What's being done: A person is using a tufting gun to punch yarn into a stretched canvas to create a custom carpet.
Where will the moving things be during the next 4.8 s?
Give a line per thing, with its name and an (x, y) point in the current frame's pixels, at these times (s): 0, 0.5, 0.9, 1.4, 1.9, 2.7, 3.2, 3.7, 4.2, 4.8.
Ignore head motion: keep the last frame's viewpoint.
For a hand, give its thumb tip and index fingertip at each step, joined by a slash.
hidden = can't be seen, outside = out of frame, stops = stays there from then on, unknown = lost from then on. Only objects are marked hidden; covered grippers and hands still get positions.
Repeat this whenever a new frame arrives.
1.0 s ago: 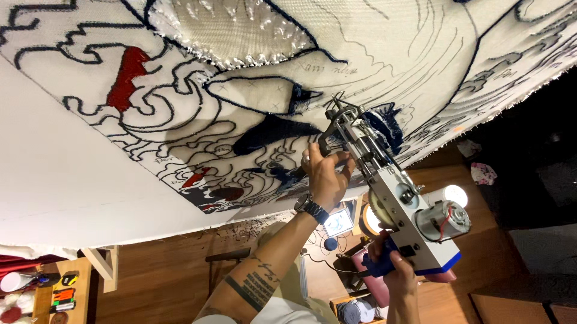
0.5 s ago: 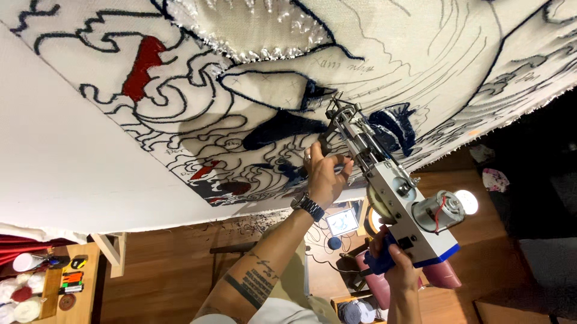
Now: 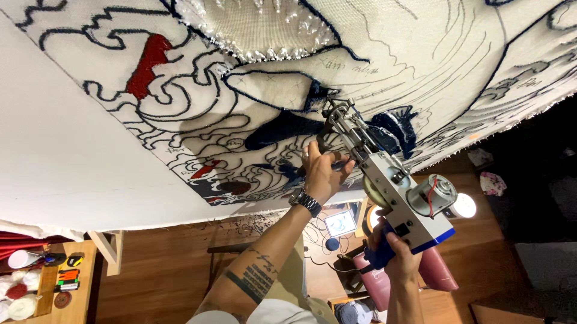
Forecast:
white and blue tufting gun: (388, 178) (372, 160) (374, 155) (370, 155) (369, 154) (380, 165) (392, 185) (409, 197) (396, 184) (385, 169)
left hand: (355, 161)/(344, 167) (344, 151)/(334, 140) (343, 143)/(331, 130) (337, 137)/(323, 122) (341, 134)/(322, 117) (336, 141)/(334, 151) (330, 169)/(339, 171) (373, 160)/(362, 172) (361, 156)/(351, 171) (364, 154)/(353, 147)
right hand: (389, 236)/(379, 218) (372, 214)/(388, 200) (362, 195)/(365, 197) (353, 198)/(355, 199) (359, 201)/(359, 202) (381, 217)/(372, 198) (395, 246)/(381, 222) (409, 258)/(395, 234) (397, 240)/(391, 220) (386, 223)/(390, 222)

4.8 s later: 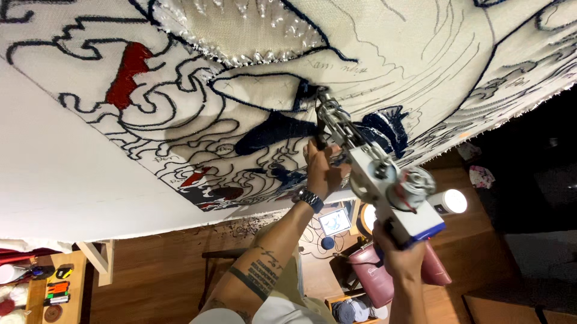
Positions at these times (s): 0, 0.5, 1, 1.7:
white and blue tufting gun: (377, 173) (366, 156) (358, 154) (365, 157)
left hand: (355, 158)/(343, 151) (328, 141)/(315, 128) (324, 136)/(307, 119) (332, 135)/(313, 121)
right hand: (380, 227)/(384, 226) (354, 201)/(355, 200) (350, 208)/(347, 212) (355, 209)/(352, 213)

